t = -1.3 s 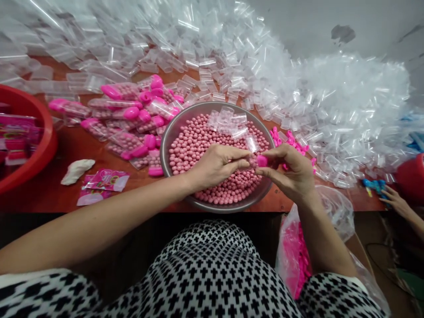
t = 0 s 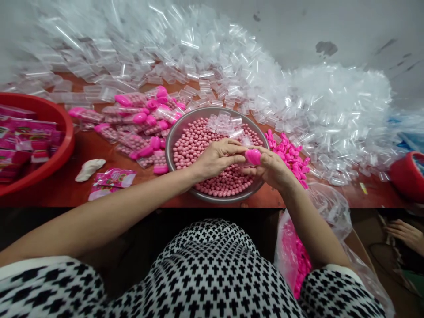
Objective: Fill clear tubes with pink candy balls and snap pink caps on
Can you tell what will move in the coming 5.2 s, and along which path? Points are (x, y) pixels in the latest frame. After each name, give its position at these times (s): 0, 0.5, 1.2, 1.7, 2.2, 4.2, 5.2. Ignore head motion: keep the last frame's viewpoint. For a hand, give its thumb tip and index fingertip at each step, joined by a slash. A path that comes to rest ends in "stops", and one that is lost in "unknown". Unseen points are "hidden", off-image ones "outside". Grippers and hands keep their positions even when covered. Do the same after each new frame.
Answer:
clear plastic candy tube: (244, 162) (240, 159) (236, 157) (232, 151) hidden hidden hidden
pink plastic cap: (253, 157) (251, 153) (246, 149) (241, 143) hidden hidden hidden
left hand: (246, 160)/(252, 156) (244, 155)/(250, 155) (240, 152)/(247, 151) (236, 145)/(243, 147) (174, 91)/(169, 73) (219, 154)/(217, 158) (255, 160)/(253, 153)
right hand: (258, 156)/(248, 152) (252, 146)/(243, 149) (248, 140)/(236, 148) (243, 127)/(229, 142) (272, 132)/(252, 141) (279, 163)/(277, 162) (270, 147)/(272, 139)

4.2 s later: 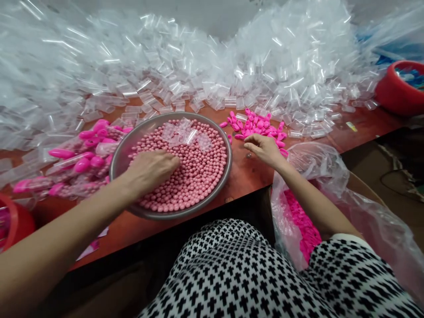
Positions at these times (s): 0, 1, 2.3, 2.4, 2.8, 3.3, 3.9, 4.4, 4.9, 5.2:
clear plastic candy tube: hidden (193, 161) (173, 156) (176, 154) (181, 159) (178, 162) (183, 165) (162, 156) (179, 164) (176, 164)
pink plastic cap: hidden (227, 126) (195, 151) (200, 146) (183, 156) (184, 157) (190, 161) (167, 142) (186, 153) (180, 153)
left hand: (176, 164)/(176, 169) (194, 162)/(197, 152) (175, 155)/(177, 151) (180, 158)/(182, 155) (186, 163)/(193, 158) (182, 162)/(189, 158) (188, 165)/(195, 166) (163, 153)/(175, 144) (181, 160)/(185, 153) (181, 159)/(186, 153)
right hand: (244, 144)/(244, 144) (219, 135)/(220, 124) (193, 157)/(192, 150) (191, 157)/(198, 146) (181, 163)/(177, 154) (180, 166)/(186, 160) (187, 166)/(192, 164) (183, 159)/(181, 133) (183, 151)/(180, 156) (173, 149)/(176, 156)

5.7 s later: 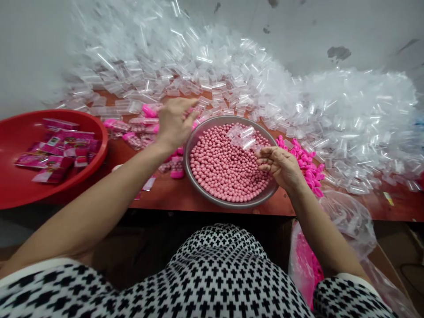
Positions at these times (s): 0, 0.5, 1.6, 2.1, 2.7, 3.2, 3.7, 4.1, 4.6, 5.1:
clear plastic candy tube: hidden hidden (258, 163) (254, 160) (254, 160) (250, 157) (248, 159) (248, 162) stops
pink plastic cap: hidden hidden hidden (281, 157) (263, 157) (257, 151) (257, 159) (255, 160) (261, 160) (261, 159)
left hand: (201, 110)/(202, 106) (232, 130)/(226, 132) (264, 165)/(257, 160) (258, 165)/(252, 158) (258, 166)/(256, 164) (253, 162)/(257, 162) (252, 162)/(256, 162) (252, 164)/(256, 166) (254, 164)/(259, 162) (253, 161)/(259, 158)
right hand: (273, 151)/(264, 151) (304, 148)/(295, 149) (275, 160)/(276, 166) (279, 158)/(277, 154) (259, 165)/(258, 155) (261, 152)/(258, 149) (258, 165)/(253, 157) (256, 165)/(250, 157) (278, 155)/(264, 153) (262, 153)/(253, 155)

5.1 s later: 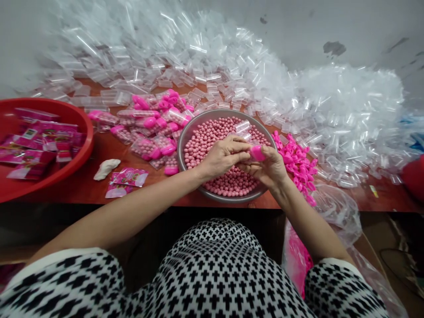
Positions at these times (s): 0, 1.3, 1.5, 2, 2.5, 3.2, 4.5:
clear plastic candy tube: hidden hidden hidden (257, 151) (251, 148) (246, 149) (252, 151)
pink plastic cap: hidden hidden hidden hidden (279, 138) (257, 152) (263, 146)
left hand: (249, 155)/(255, 153) (223, 146)/(220, 151) (236, 160)/(233, 166) (261, 156)/(253, 152) (256, 155)/(254, 148) (247, 154)/(250, 151) (252, 156)/(256, 152)
right hand: (258, 147)/(249, 149) (299, 155)/(296, 157) (283, 155)/(281, 153) (263, 139)/(258, 137) (276, 139)/(280, 141) (257, 159)/(251, 152) (262, 150)/(263, 140)

